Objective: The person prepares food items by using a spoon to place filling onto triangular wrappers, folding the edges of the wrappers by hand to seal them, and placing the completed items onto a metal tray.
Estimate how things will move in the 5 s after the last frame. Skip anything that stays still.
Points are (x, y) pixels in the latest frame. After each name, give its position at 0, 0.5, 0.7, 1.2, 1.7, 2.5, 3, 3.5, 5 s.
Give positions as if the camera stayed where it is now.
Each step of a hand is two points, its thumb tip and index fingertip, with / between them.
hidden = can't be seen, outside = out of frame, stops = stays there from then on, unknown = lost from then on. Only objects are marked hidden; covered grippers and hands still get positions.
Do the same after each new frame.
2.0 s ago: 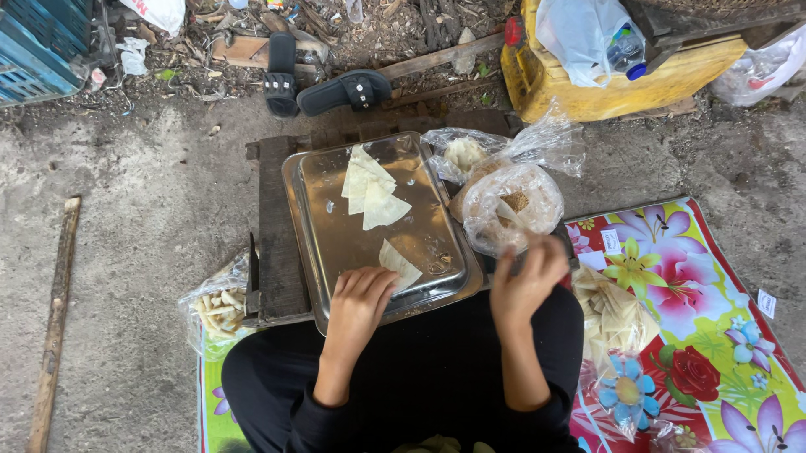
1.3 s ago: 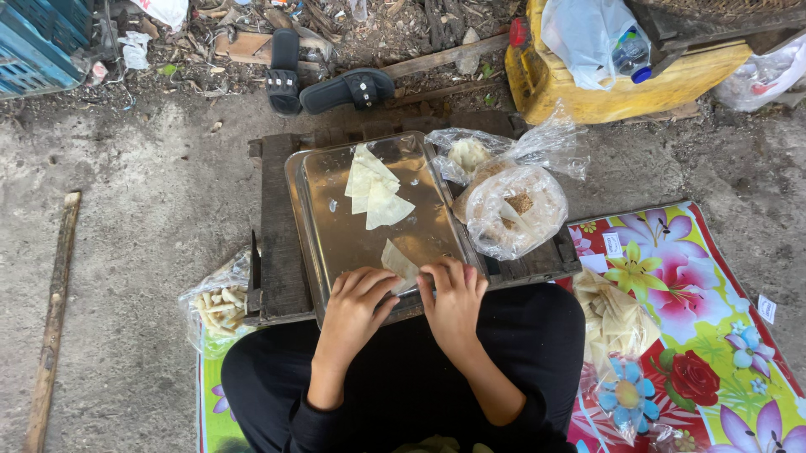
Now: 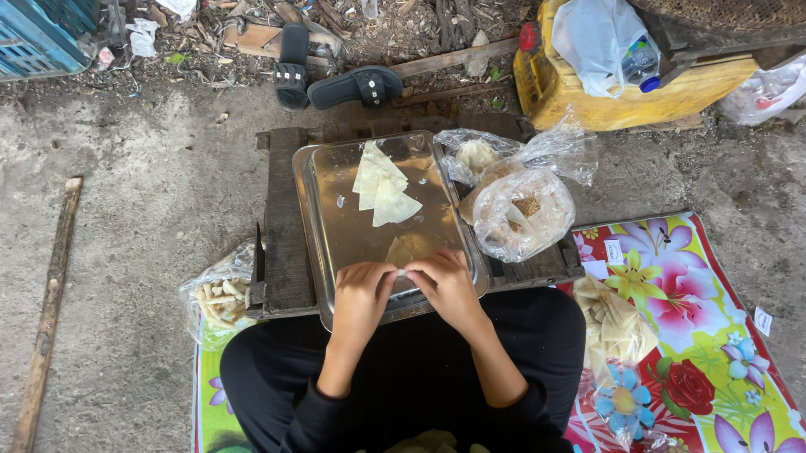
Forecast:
triangular pastry wrapper: (401, 258) (400, 254) (401, 254) (402, 251) (399, 248) (399, 252) (394, 246) (393, 245) (317, 243)
left hand: (395, 276)/(392, 270) (393, 265)/(390, 261) (398, 274)/(394, 264) (400, 272)/(394, 263) (394, 265)/(391, 253) (393, 260)/(389, 256) (393, 259)/(391, 248) (392, 260)/(390, 243) (310, 252)/(306, 249)
right hand: (407, 276)/(408, 269) (402, 265)/(405, 260) (404, 275)/(407, 266) (404, 268)/(407, 261) (402, 261)/(407, 256) (400, 265)/(403, 253) (398, 256)/(399, 250) (398, 255)/(400, 243) (429, 229)/(430, 217)

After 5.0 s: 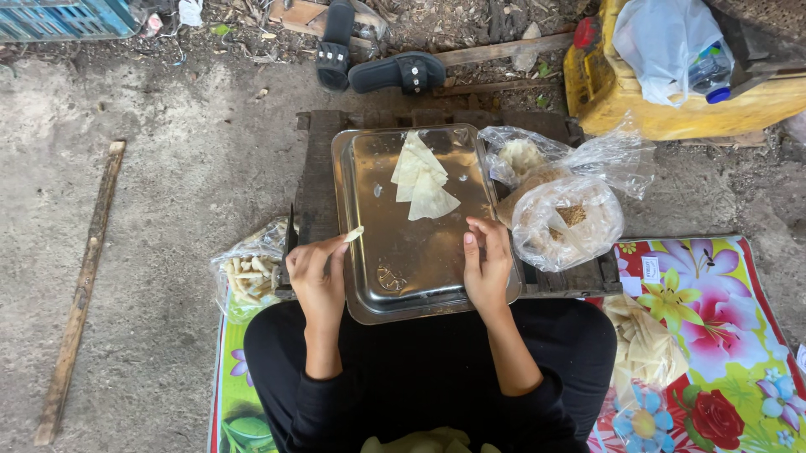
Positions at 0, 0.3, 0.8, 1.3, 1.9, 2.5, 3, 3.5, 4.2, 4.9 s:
white plastic spoon: (558, 225) (558, 225) (558, 225) (564, 233) (592, 231) (581, 236) (489, 271) (470, 278) (579, 249) (564, 226)
triangular pastry wrapper: (353, 235) (327, 231) hidden hidden hidden hidden hidden hidden hidden hidden
triangular pastry wrapper: (431, 201) (431, 201) (431, 201) (431, 201) (444, 196) (462, 265) (452, 264) (458, 262) (461, 267) (458, 261)
left hand: (345, 244)/(341, 240) (323, 245)/(317, 246) (247, 274)/(227, 274) (378, 243)/(378, 231) (438, 213)/(435, 212) (453, 298)/(449, 273) (433, 282)/(425, 275) (441, 283)/(440, 270) (451, 291)/(454, 282) (453, 293)/(456, 281)
right hand: (468, 232)/(470, 220) (470, 234)/(472, 220) (586, 243)/(589, 236) (572, 251)/(599, 248) (613, 248)/(616, 241) (621, 258)/(614, 251) (533, 286)/(523, 280) (504, 300)/(499, 298) (604, 277)/(602, 276) (476, 279)/(487, 268)

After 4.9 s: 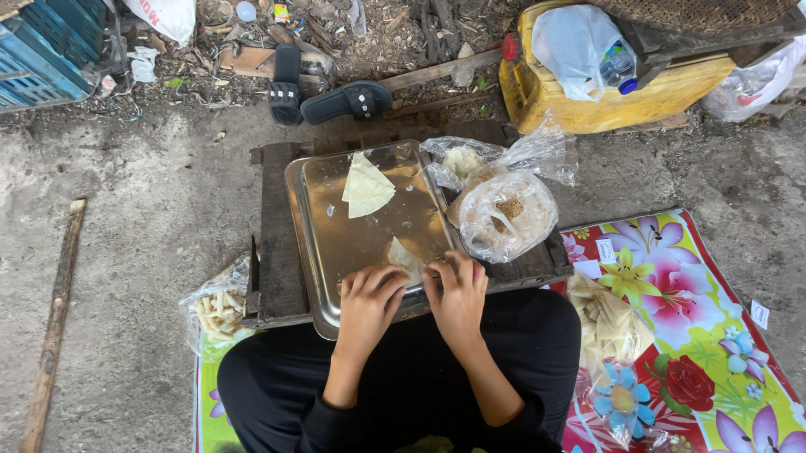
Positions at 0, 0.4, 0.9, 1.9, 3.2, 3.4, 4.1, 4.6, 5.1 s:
triangular pastry wrapper: (404, 262) (400, 258) (401, 260) (398, 256) (394, 249) stops
left hand: (403, 291)/(404, 279) (399, 290)/(403, 275) (399, 287)/(400, 275) (393, 268)/(389, 261) (393, 267)/(389, 260) (392, 265)/(388, 260) (394, 264)/(388, 259) (390, 256)/(386, 251) (387, 255)/(385, 249)
right hand: (425, 276)/(434, 265) (415, 277)/(413, 269) (421, 283)/(417, 264) (404, 266)/(402, 259) (402, 267)/(404, 259) (402, 265)/(404, 259) (400, 259)/(402, 253) (399, 256)/(400, 249) (396, 255)/(396, 247)

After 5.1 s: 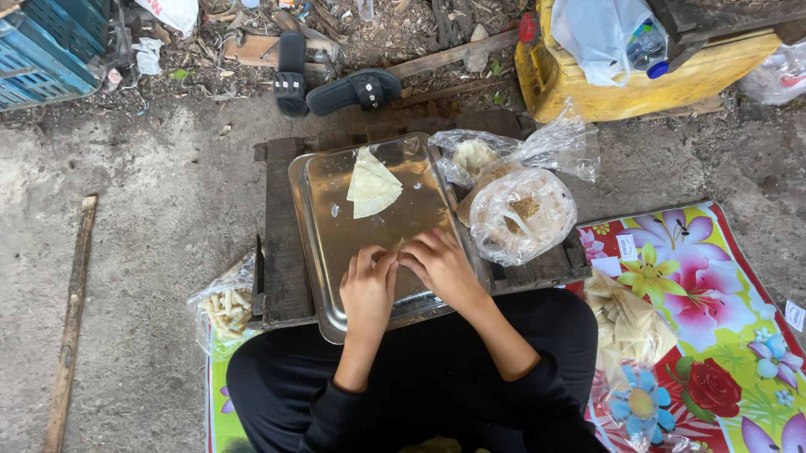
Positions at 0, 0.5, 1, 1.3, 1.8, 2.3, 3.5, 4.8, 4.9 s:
triangular pastry wrapper: (398, 252) (397, 249) (397, 247) (397, 244) (398, 237) (399, 228) (339, 268) hidden hidden
left hand: (395, 262)/(393, 255) (395, 262)/(393, 247) (395, 262)/(391, 242) (395, 262)/(391, 240) (394, 259)/(387, 238) (387, 240)/(384, 235) (331, 284)/(329, 283) (361, 192)/(349, 184) (361, 189)/(354, 185)
right hand: (405, 261)/(405, 253) (404, 258)/(404, 249) (422, 257)/(402, 242) (422, 259)/(402, 238) (428, 255)/(403, 222) (415, 254)/(392, 231) (444, 276)/(419, 265) (536, 238)/(543, 236) (533, 235)/(538, 232)

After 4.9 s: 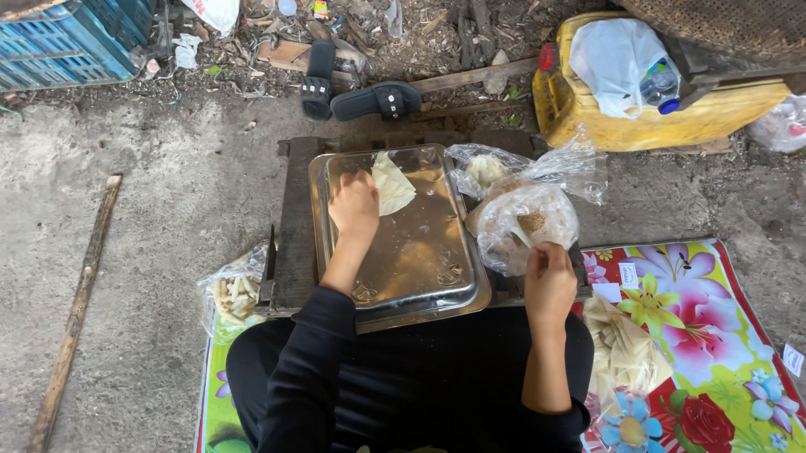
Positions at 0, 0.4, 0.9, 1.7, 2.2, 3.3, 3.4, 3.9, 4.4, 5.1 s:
white plastic spoon: (523, 237) (532, 235) (528, 247) (531, 263) (485, 275) (446, 284) (452, 283) (530, 245) (525, 237) (525, 237)
triangular pastry wrapper: (394, 189) (394, 205) (386, 281) (402, 268) (431, 273) (429, 270) (432, 269) (437, 270) (440, 268) (426, 265)
stack of triangular pastry wrappers: (390, 182) (388, 198) (379, 261) (384, 254) (380, 248) stops
left hand: (374, 191)/(368, 187) (375, 189)/(372, 185) (370, 283)/(362, 260) (400, 257)/(394, 228) (412, 291)/(413, 269) (415, 292)/(410, 280) (419, 295)/(418, 281) (424, 288)/(430, 275) (424, 291)/(426, 281) (423, 287)/(421, 283)
right hand: (535, 249)/(540, 246) (550, 250)/(551, 243) (552, 257)/(548, 253) (569, 287)/(558, 282) (527, 292)/(517, 288) (478, 307)/(472, 305) (485, 304)/(479, 302) (544, 269)/(558, 251) (469, 291)/(474, 284) (434, 299)/(435, 283)

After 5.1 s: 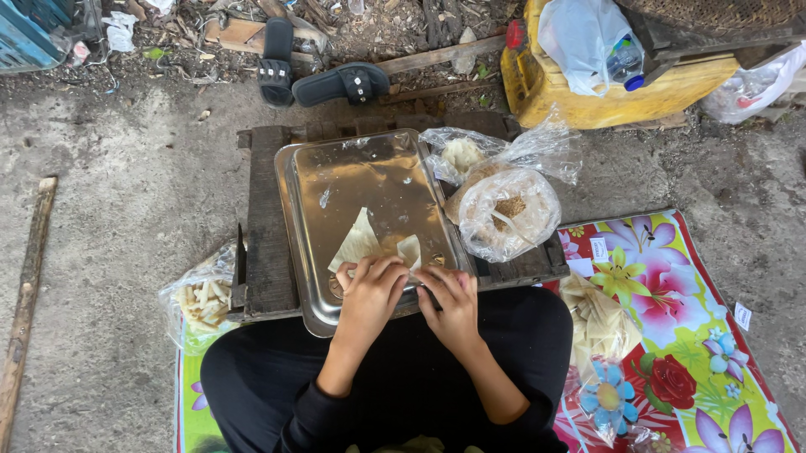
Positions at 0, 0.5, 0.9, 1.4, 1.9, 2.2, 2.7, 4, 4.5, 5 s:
left hand: (405, 277)/(404, 273) (403, 260)/(400, 253) (402, 256)/(396, 250) (405, 260)/(396, 257) (405, 256)/(400, 241) (406, 262)/(402, 255) (404, 258)/(403, 248) (406, 260)/(403, 254) (408, 264)/(405, 255) (405, 260)/(402, 249)
right hand: (418, 288)/(418, 272) (411, 262)/(416, 260) (407, 248)/(417, 250) (410, 258)/(414, 252) (409, 249)/(414, 249) (412, 252)/(414, 248) (411, 255)/(414, 248) (415, 260)/(416, 252) stops

